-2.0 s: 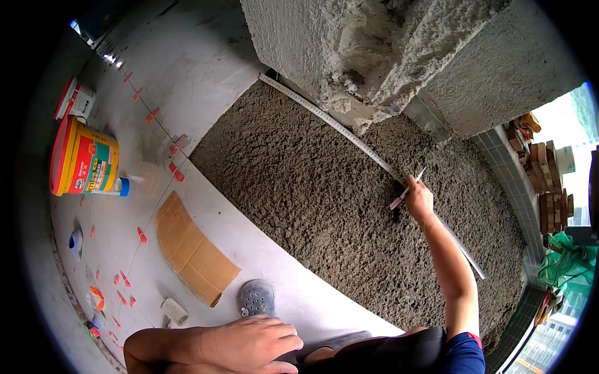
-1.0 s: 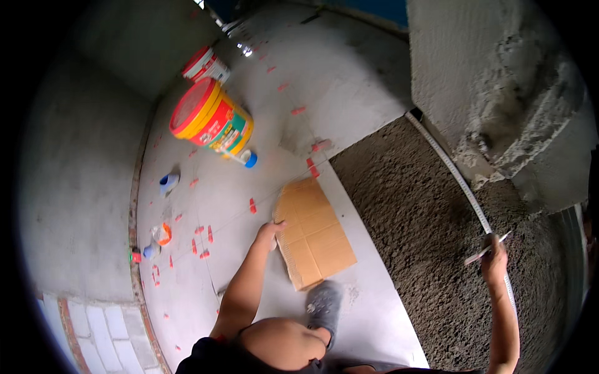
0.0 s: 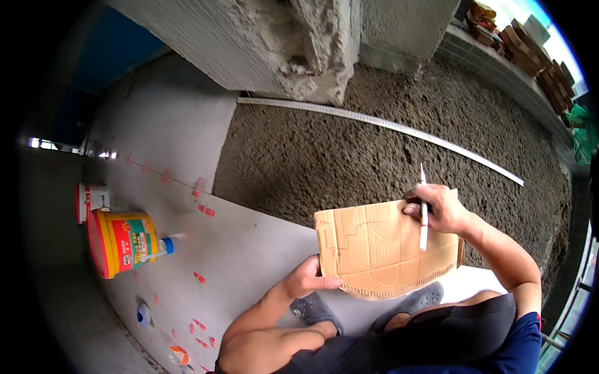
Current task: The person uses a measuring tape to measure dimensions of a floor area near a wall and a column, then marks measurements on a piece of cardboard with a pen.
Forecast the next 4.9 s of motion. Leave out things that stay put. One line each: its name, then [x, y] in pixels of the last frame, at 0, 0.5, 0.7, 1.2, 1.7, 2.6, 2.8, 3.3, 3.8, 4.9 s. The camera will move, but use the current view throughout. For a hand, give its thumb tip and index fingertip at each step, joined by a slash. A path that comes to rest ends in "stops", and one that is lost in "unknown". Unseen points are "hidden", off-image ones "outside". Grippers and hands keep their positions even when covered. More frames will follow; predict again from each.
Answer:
white measuring tape: [388, 124] [388, 124] [388, 124] [388, 124] [364, 121] [245, 235] [239, 217] [242, 222] [242, 259] [235, 260]
brown cardboard piece: [386, 248] [383, 252] [391, 249] [361, 257] [356, 253] [356, 253] [356, 253] [356, 253] [351, 255] [363, 241]
white marker pen with red end: [424, 213] [422, 212] [426, 212] [419, 203] [418, 142] [428, 285] [413, 286] [384, 306] [376, 240] [400, 204]
left hand: [338, 284]/[350, 251] [353, 287]/[365, 256] [357, 279]/[369, 254] [330, 263]/[331, 258] [298, 248]/[286, 251] [250, 209]/[248, 223] [247, 191]/[243, 205] [244, 193]/[239, 203] [232, 238]/[236, 246] [326, 268]/[335, 246]
right hand: [407, 208]/[410, 198] [408, 205]/[413, 192] [410, 208]/[415, 196] [410, 198]/[412, 185] [418, 143]/[415, 129] [414, 287]/[415, 280] [402, 287]/[400, 277] [377, 299]/[378, 286] [371, 237]/[374, 230] [371, 202]/[382, 186]

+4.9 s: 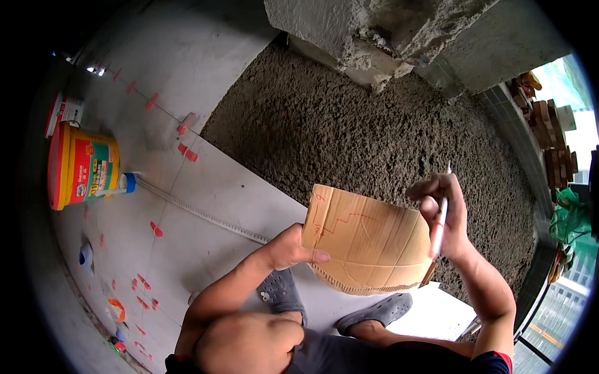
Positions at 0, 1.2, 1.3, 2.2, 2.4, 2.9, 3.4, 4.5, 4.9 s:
brown cardboard piece: [369, 239] [378, 220] [379, 218] [372, 210] [372, 210] [372, 211] [371, 211] [371, 209] [369, 216]
white marker pen with red end: [441, 217] [391, 278] [394, 278] [363, 277] [365, 276] [371, 277] [373, 277] [382, 272] [417, 257]
left hand: [329, 259]/[339, 236] [349, 262]/[356, 245] [349, 262]/[355, 245] [342, 253]/[348, 246] [338, 255]/[347, 247] [346, 256]/[352, 246] [349, 257]/[351, 243] [349, 257]/[352, 238] [337, 249]/[342, 233]
right hand: [418, 206]/[423, 193] [352, 259]/[365, 247] [351, 256]/[366, 245] [328, 241]/[342, 244] [328, 241]/[341, 243] [333, 241]/[348, 245] [337, 240]/[351, 243] [341, 236]/[357, 238] [403, 207]/[404, 186]

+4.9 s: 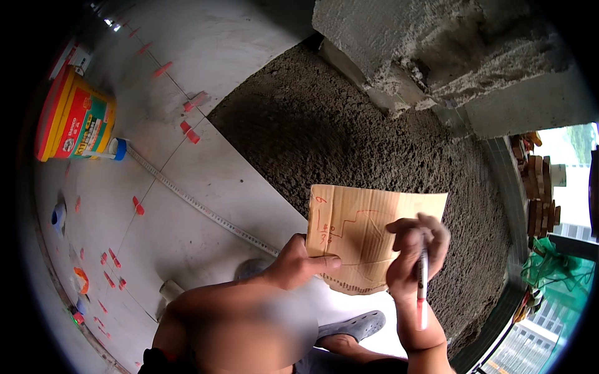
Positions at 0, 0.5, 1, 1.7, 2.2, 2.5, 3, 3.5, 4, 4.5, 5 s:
white marker pen with red end: [422, 280] [408, 278] [374, 274] [373, 273] [376, 275] [376, 283] [378, 290] [377, 290] [380, 291] [385, 294] [390, 295]
left hand: [337, 263]/[342, 248] [334, 266]/[340, 249] [347, 275]/[346, 266] [345, 276]/[347, 262] unknown
right hand: [417, 235]/[419, 216] [382, 243]/[388, 229] [343, 246]/[353, 239] [342, 244]/[352, 237] [346, 245]/[356, 238] [346, 251]/[353, 246] [345, 255]/[353, 256] [345, 255]/[354, 257] [349, 257]/[358, 259] [355, 259]/[365, 261] [361, 260]/[370, 262]

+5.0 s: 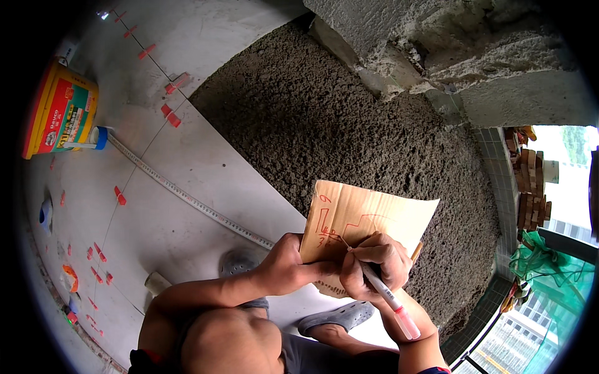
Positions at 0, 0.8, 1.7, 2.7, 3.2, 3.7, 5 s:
white marker pen with red end: [382, 289] [381, 286] [375, 298] [371, 280] [368, 280] [364, 274] [402, 267]
left hand: [335, 270]/[344, 252] [332, 267]/[340, 249] [329, 266]/[337, 251] [323, 259]/[333, 243] [327, 261]/[334, 242] [331, 261]/[338, 242] [317, 256]/[323, 234]
right hand: [351, 251]/[361, 253] [351, 249]/[360, 253] [340, 265]/[350, 265] [336, 255]/[348, 254] [331, 257]/[342, 254] [325, 250]/[338, 242] [368, 231]/[378, 216]

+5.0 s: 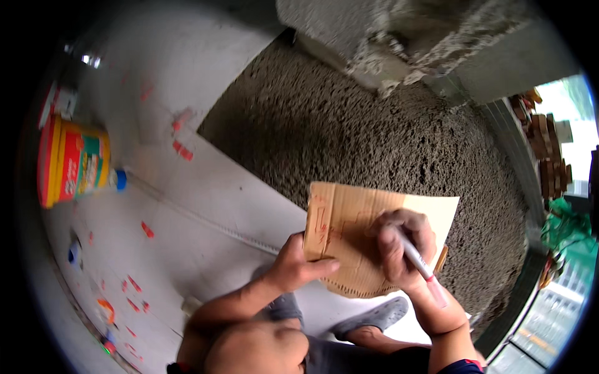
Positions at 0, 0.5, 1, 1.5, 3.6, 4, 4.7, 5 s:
white measuring tape: [213, 224] [213, 224] [213, 224] [213, 224] hidden [322, 185] [330, 177] [323, 178]
brown cardboard piece: [376, 237] [343, 253] [337, 237] [344, 208] [449, 216] stops
white marker pen with red end: [418, 264] [374, 236] [388, 231] [402, 224] [418, 255] [421, 277] [390, 298] [391, 295]
left hand: [337, 263]/[341, 241] [296, 248]/[307, 220] [262, 204]/[278, 201] [194, 224]/[188, 231] unknown
right hand: [380, 232]/[387, 217] [362, 215]/[370, 213] [373, 208]/[381, 206] [391, 196]/[395, 194] [411, 246]/[414, 242] [414, 266]/[418, 264] [382, 288]/[384, 285] [383, 285]/[385, 283]

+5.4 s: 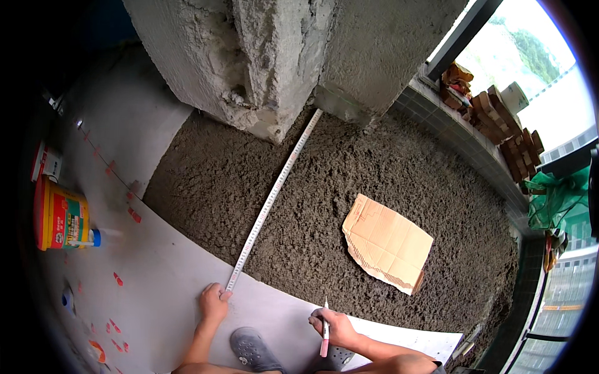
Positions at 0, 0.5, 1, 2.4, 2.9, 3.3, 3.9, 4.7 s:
white measuring tape: [262, 217] [267, 221] [265, 230] [271, 221] [265, 227] [266, 230] [267, 227] [298, 232]
white marker pen with red end: [325, 330] [328, 329] [337, 326] [333, 328] [334, 330] [338, 330] [334, 331] [329, 329]
left hand: [229, 295]/[220, 296] [234, 296]/[225, 296] [236, 294]/[227, 294] [237, 294]/[228, 295] [234, 295]/[225, 297] [237, 292]/[228, 294] [242, 283]/[232, 285] [264, 304]/[255, 303]
right hand: [311, 322]/[314, 318] [313, 321]/[317, 318] [321, 312]/[326, 309] [316, 318]/[321, 314] [317, 318]/[322, 314] [321, 315]/[327, 314] [314, 321]/[321, 315] [310, 320]/[316, 314]

